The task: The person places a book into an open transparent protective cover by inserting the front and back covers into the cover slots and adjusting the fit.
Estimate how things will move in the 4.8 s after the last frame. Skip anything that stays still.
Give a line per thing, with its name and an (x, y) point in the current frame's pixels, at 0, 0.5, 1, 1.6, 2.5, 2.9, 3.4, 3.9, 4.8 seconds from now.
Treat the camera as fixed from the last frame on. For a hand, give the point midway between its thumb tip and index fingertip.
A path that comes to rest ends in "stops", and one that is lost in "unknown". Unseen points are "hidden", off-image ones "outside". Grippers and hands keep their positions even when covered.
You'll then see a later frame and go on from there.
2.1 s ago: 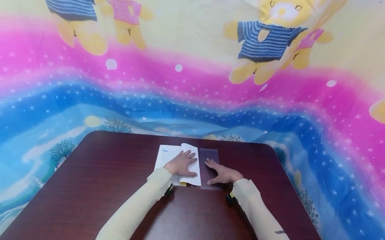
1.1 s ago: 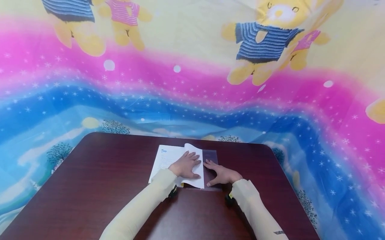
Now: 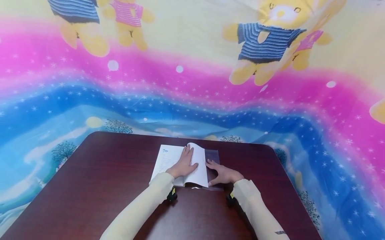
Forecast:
yellow paperback book: (182, 165) (182, 165) (182, 165) (183, 166) (185, 166) (185, 166) (186, 166) (188, 167) (192, 167)
transparent plastic book cover: (211, 169) (211, 169) (211, 169) (211, 169) (216, 165) (216, 164) hidden hidden (219, 163)
left hand: (197, 156) (198, 157) (198, 157) (200, 157) (197, 164) (195, 166) (196, 167) (198, 167) (203, 167)

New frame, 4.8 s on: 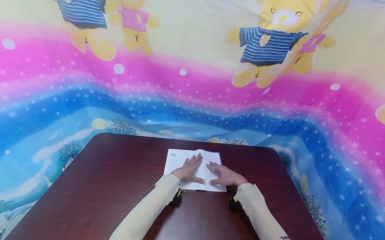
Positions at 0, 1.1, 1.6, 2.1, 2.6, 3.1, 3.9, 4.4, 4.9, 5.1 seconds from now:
yellow paperback book: (194, 169) (194, 169) (193, 169) (194, 168) (194, 168) (188, 168) (181, 169) (180, 169) (185, 171) (187, 171)
transparent plastic book cover: (221, 164) (223, 170) (220, 170) (223, 167) (219, 165) (203, 167) (182, 169) (180, 169) (184, 171) (187, 171)
left hand: (206, 170) (205, 167) (202, 168) (202, 167) (200, 163) (193, 158) (179, 155) (171, 167) (180, 170) (183, 172)
right hand: (210, 174) (226, 163) (220, 164) (220, 157) (212, 157) (202, 155) (185, 165) (186, 168) (203, 161) (207, 161)

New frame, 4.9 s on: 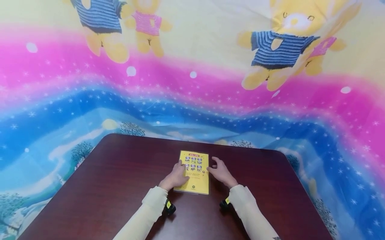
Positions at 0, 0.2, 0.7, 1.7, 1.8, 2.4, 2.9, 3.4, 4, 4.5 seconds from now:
yellow paperback book: (193, 172) (195, 173) (197, 174) (198, 171) (197, 171) (197, 161) (198, 161) (199, 161) (200, 167) (200, 169)
transparent plastic book cover: (193, 172) (195, 173) (197, 174) (198, 171) (197, 171) (197, 161) (198, 161) (199, 161) (201, 167) (200, 169)
left hand: (189, 171) (192, 173) (195, 174) (213, 173) (213, 172) (199, 152) (191, 152) (189, 155) (191, 163) (191, 167)
right hand: (211, 163) (215, 163) (213, 163) (212, 155) (211, 154) (208, 155) (210, 161) (215, 162) (215, 167) (214, 170)

